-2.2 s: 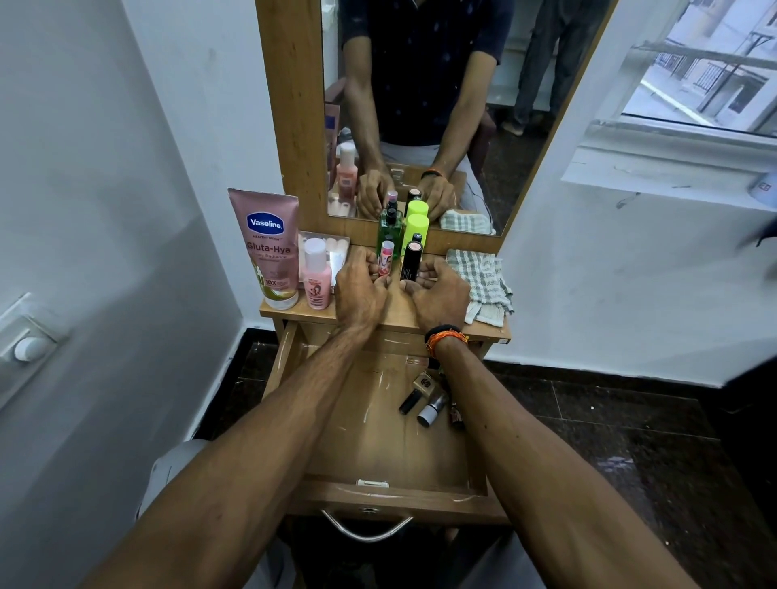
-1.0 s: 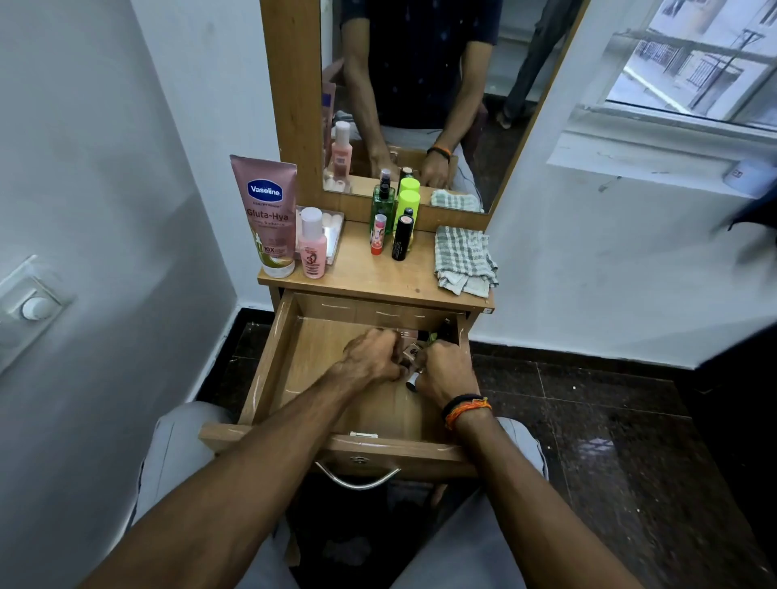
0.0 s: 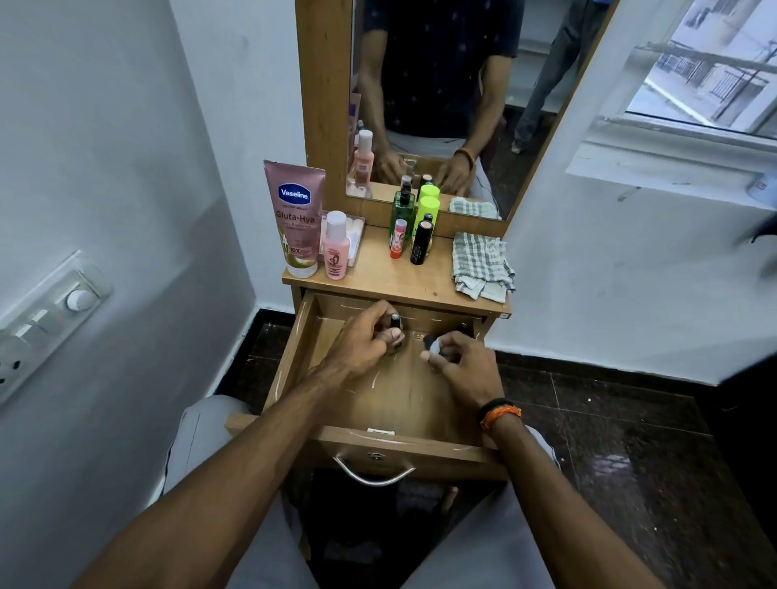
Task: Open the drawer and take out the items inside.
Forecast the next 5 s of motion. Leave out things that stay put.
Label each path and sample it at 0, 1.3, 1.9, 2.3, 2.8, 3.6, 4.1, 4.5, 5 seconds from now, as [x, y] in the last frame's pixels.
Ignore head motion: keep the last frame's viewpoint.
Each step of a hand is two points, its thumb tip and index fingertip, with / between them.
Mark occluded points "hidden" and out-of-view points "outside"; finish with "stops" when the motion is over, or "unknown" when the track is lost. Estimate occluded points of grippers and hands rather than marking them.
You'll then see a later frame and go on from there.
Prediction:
beige square nail polish bottle: [396, 329] [397, 256] stops
silver nail polish bottle: [433, 346] [427, 263] [423, 259] stops
glittery nail polish bottle: [458, 377] [458, 377] [458, 377] [458, 377] [458, 377] [458, 377] [458, 377] [461, 371] [465, 362]
left hand: [397, 331]/[399, 324] [393, 254]/[401, 241] [388, 255]/[393, 242] [387, 263]/[389, 252] [378, 265]/[390, 249] [390, 264]/[388, 251] [416, 318]/[415, 316] [428, 351]/[435, 341] [433, 345]/[441, 335]
right hand: [424, 355]/[435, 351] [419, 276]/[430, 264] [417, 275]/[428, 263] [417, 273]/[427, 260] [414, 268]/[426, 260] [415, 271]/[430, 262] [464, 326]/[467, 325] [455, 354]/[458, 354] [448, 363]/[450, 364]

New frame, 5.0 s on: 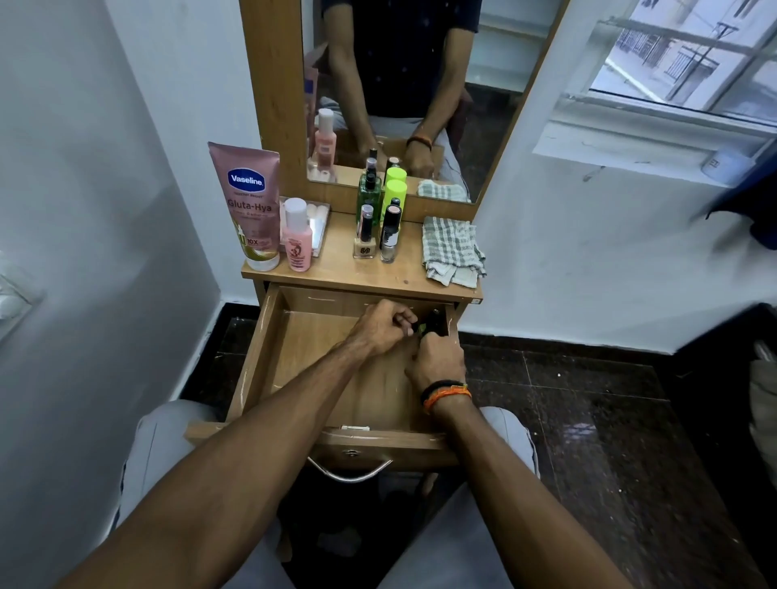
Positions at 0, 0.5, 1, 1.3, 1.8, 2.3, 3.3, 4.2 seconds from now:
dark brown nail polish bottle: [420, 333] [417, 330] [424, 329] [419, 330] [380, 293] [360, 258] [364, 250] [365, 248]
glittery nail polish bottle: [439, 351] [442, 343] [448, 343] [446, 335] [431, 295] [395, 258] [391, 251] [389, 249]
left hand: [407, 335]/[414, 324] [424, 349]/[425, 325] [429, 339]/[424, 327] [425, 339]/[420, 326] [386, 308]/[384, 294] [368, 269]/[366, 249] [367, 265]/[358, 248] [367, 265]/[357, 249]
right hand: [422, 352]/[424, 353] [436, 352]/[443, 347] [447, 345]/[447, 340] [450, 334]/[445, 334] [417, 295]/[429, 290] [386, 268]/[404, 246] [382, 262]/[399, 253] [378, 262]/[396, 256]

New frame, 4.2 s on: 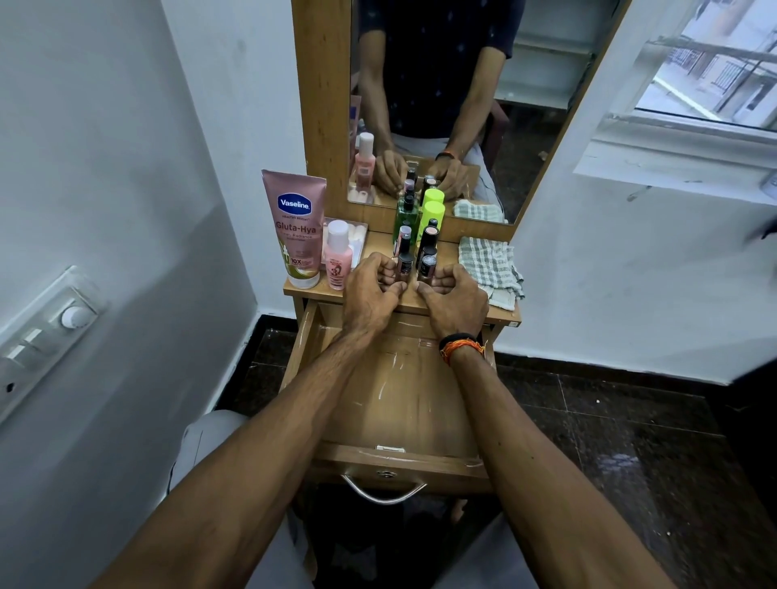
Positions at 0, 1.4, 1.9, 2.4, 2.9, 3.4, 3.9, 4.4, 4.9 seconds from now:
slim pink nail polish bottle: hidden [435, 346] [437, 345] [436, 348] [417, 330] [398, 293] [400, 283] stops
lime green nail polish bottle: [462, 351] [462, 351] [461, 351] [459, 352] [459, 348] [438, 298] [429, 288] [426, 285] [425, 283]
left hand: [404, 285]/[394, 269] [418, 357]/[424, 333] [426, 353]/[424, 340] [434, 352]/[426, 348] [416, 332]/[416, 323] [398, 295]/[394, 280] [402, 286]/[398, 273] [399, 294]/[397, 276] [397, 291]/[395, 279]
right hand: [415, 283]/[433, 277] [477, 353]/[482, 344] [458, 339]/[478, 327] [456, 342]/[470, 337] [455, 335]/[469, 332] [437, 285]/[452, 282] [425, 276]/[440, 271] [424, 295]/[438, 280] [426, 298]/[437, 280]

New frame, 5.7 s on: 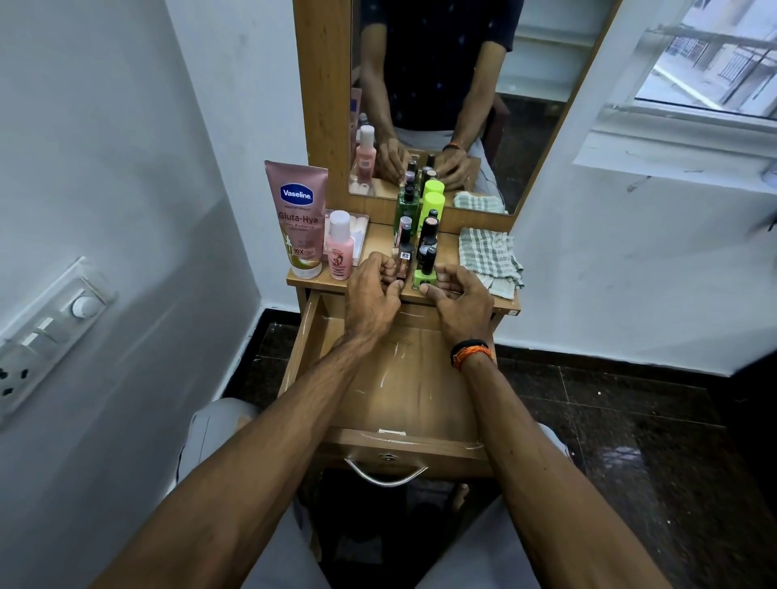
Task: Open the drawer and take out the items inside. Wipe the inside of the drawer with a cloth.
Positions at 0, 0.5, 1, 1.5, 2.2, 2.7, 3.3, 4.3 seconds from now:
green and white checked cloth: [490, 260] [487, 253] [485, 256] [480, 319] [385, 339] [340, 367] [336, 355] [372, 353]
left hand: [401, 284]/[394, 272] [415, 301]/[408, 298] [409, 320]/[405, 314] [392, 346]/[391, 339] [308, 349]/[304, 329] [289, 366]/[305, 331] [297, 368]/[302, 331] [297, 373]/[305, 333]
right hand: [423, 289]/[438, 270] [460, 273]/[479, 259] [475, 271]/[482, 263] [500, 304]/[492, 316] [379, 348]/[388, 340] [341, 379]/[330, 364] [334, 374]/[318, 340] [378, 369]/[358, 351]

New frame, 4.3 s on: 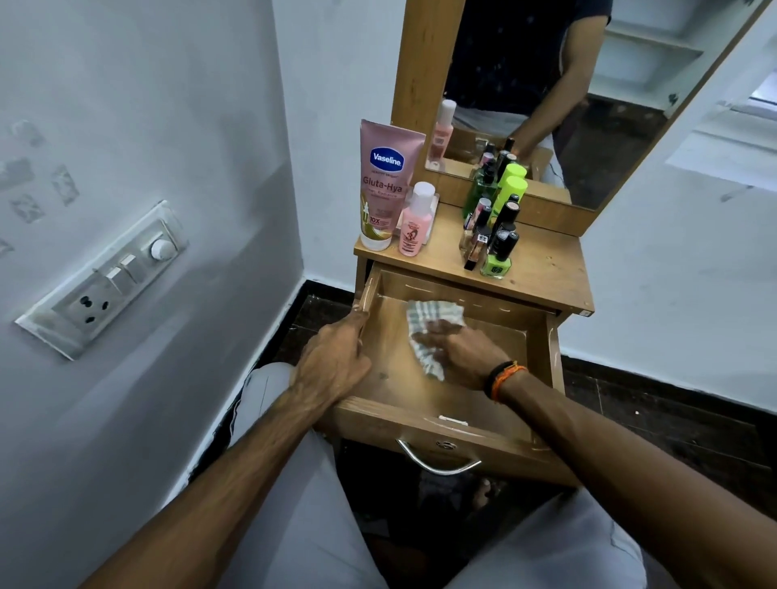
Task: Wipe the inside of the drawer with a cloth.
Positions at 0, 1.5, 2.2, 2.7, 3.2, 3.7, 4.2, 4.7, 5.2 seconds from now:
green and white checked cloth: [432, 334] [443, 325] [482, 310] [420, 298] [471, 310] [487, 325] [382, 309] [388, 352] [495, 345]
left hand: [359, 342]/[369, 304] [368, 340]/[370, 308] [372, 341]/[371, 310] [371, 342]/[372, 313] [377, 346]/[373, 307] [370, 345]/[371, 315] [367, 338]/[367, 298] [370, 342]/[369, 308] [361, 347]/[363, 316]
right hand: [434, 352]/[414, 331] [445, 349]/[436, 332] [493, 339]/[481, 326] [440, 326]/[433, 323] [474, 331]/[461, 308] [488, 326]/[503, 329] [379, 312]/[374, 302] [398, 360]/[375, 345] [491, 358]/[492, 343]

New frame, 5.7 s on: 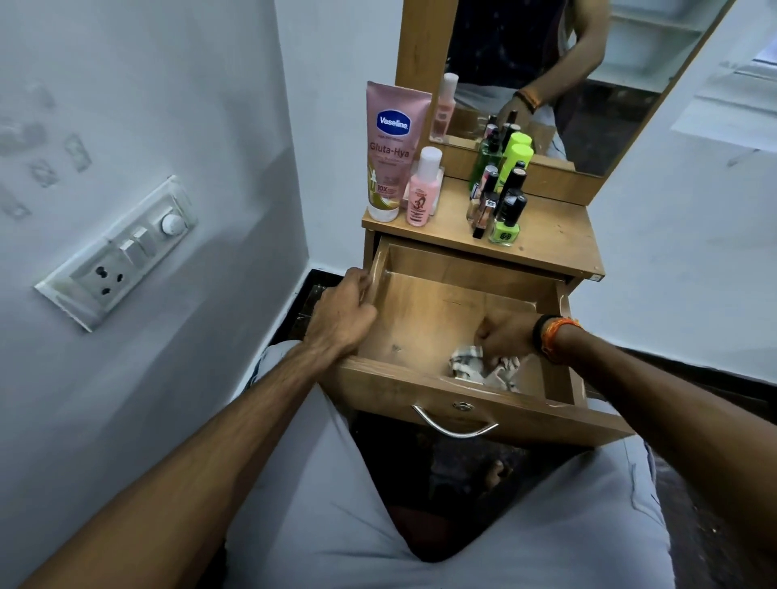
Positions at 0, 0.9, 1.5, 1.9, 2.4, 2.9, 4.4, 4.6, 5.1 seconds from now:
green and white checked cloth: [483, 369] [366, 282] [359, 322] [375, 266] [361, 322] [387, 266] [578, 372] [570, 356] [575, 349]
left hand: [363, 307]/[369, 274] [320, 266]/[343, 273] [323, 272]/[356, 291] [331, 260]/[346, 282] [333, 270]/[366, 292] [363, 276]/[349, 272] [394, 303]/[382, 282] stops
right hand: [483, 369]/[489, 364] [351, 294]/[354, 274] [349, 347]/[345, 321] [369, 270]/[372, 245] [373, 335]/[351, 317] [399, 270]/[379, 251] [599, 398]/[566, 370] [580, 371]/[560, 347] [588, 375]/[564, 342]

